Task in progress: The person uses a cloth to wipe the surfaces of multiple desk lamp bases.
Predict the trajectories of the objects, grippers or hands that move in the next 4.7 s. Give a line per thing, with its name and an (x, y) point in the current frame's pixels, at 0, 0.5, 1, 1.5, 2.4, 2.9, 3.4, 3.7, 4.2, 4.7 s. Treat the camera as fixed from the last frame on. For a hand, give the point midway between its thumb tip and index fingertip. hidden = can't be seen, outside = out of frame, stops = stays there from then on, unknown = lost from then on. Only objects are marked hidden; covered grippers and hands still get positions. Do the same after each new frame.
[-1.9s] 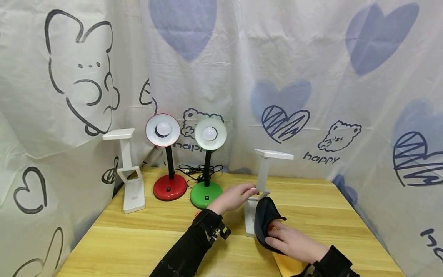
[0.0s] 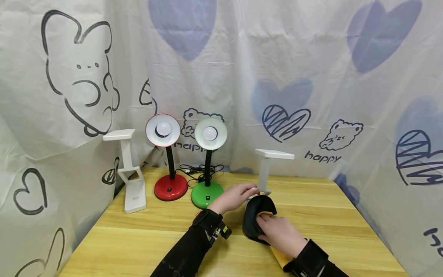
yellow and black cloth: (253, 222) (255, 222) (245, 221) (256, 222) (243, 221) (255, 222) (249, 221) (239, 221) (235, 222) (258, 250)
right hand: (256, 232) (261, 232) (247, 231) (262, 232) (246, 232) (260, 233) (254, 233) (244, 228) (236, 220) (243, 224)

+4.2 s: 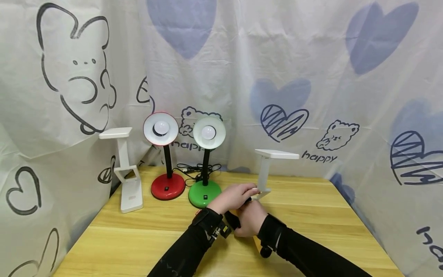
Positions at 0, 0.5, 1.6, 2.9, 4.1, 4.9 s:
yellow and black cloth: (233, 222) (256, 249) (256, 247) (237, 218) (238, 216) (251, 246)
right hand: (234, 219) (241, 223) (238, 217) (243, 239) (243, 237) (237, 222)

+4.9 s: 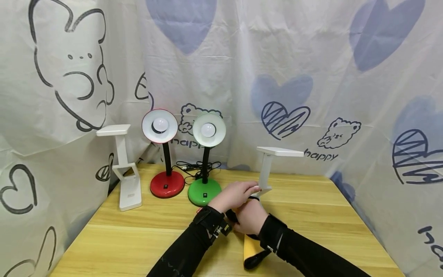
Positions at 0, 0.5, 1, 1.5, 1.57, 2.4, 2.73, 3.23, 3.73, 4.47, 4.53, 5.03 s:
yellow and black cloth: (251, 245) (250, 241) (262, 263) (261, 259) (259, 255) (263, 253) (267, 257) (292, 235) (317, 223) (329, 226) stops
white folding desk lamp: (264, 186) (263, 187) (264, 186) (263, 186) (264, 186) (264, 186) (265, 186) (265, 186) (265, 183) (279, 175) (279, 175) (281, 171)
left hand: (257, 191) (257, 191) (257, 191) (257, 191) (258, 191) (259, 191) (259, 192) (258, 192) (262, 184) (267, 193) (268, 201) (273, 209)
right hand: (237, 221) (232, 211) (245, 242) (244, 237) (242, 232) (249, 234) (258, 242) (292, 215) (334, 209) (355, 217) (355, 217) (351, 216)

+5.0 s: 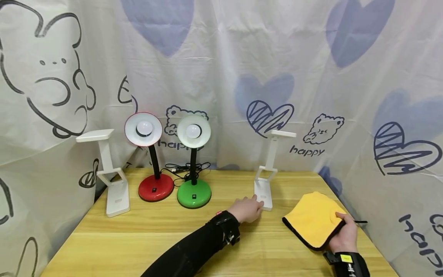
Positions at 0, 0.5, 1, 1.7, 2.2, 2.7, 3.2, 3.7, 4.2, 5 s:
yellow and black cloth: (314, 219) (316, 219) (314, 219) (313, 219) (313, 219) (313, 219) (313, 219) hidden hidden (259, 214)
green desk lamp: (193, 161) (193, 161) (193, 161) (193, 161) (197, 163) (209, 173) (212, 175) (215, 177) (220, 181) (221, 183)
left hand: (262, 207) (262, 198) (203, 179) (190, 177) (200, 196) (218, 211) (208, 193) (216, 199) (222, 202) (224, 201)

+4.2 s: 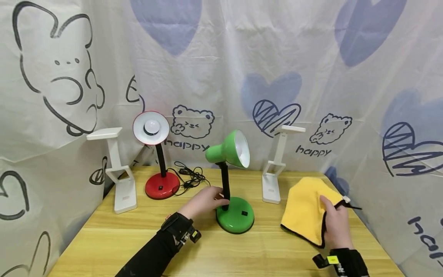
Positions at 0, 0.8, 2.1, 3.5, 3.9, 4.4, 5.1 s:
yellow and black cloth: hidden (265, 213) (259, 219) (255, 220) (245, 220) (244, 220) (253, 233)

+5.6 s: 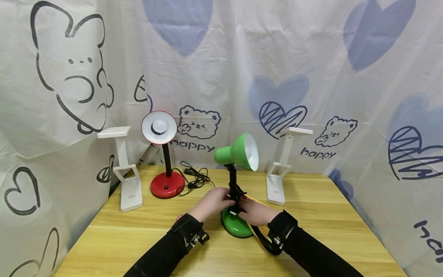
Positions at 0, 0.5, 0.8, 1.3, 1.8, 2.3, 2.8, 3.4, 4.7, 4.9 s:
yellow and black cloth: (258, 230) (258, 211) (257, 212) (260, 230) (267, 226) (268, 235) (271, 239) (256, 216) (262, 229) (261, 228)
right hand: (235, 206) (245, 222) (244, 220) (233, 205) (246, 203) (264, 230) (255, 215) (234, 194) (260, 231) (259, 230)

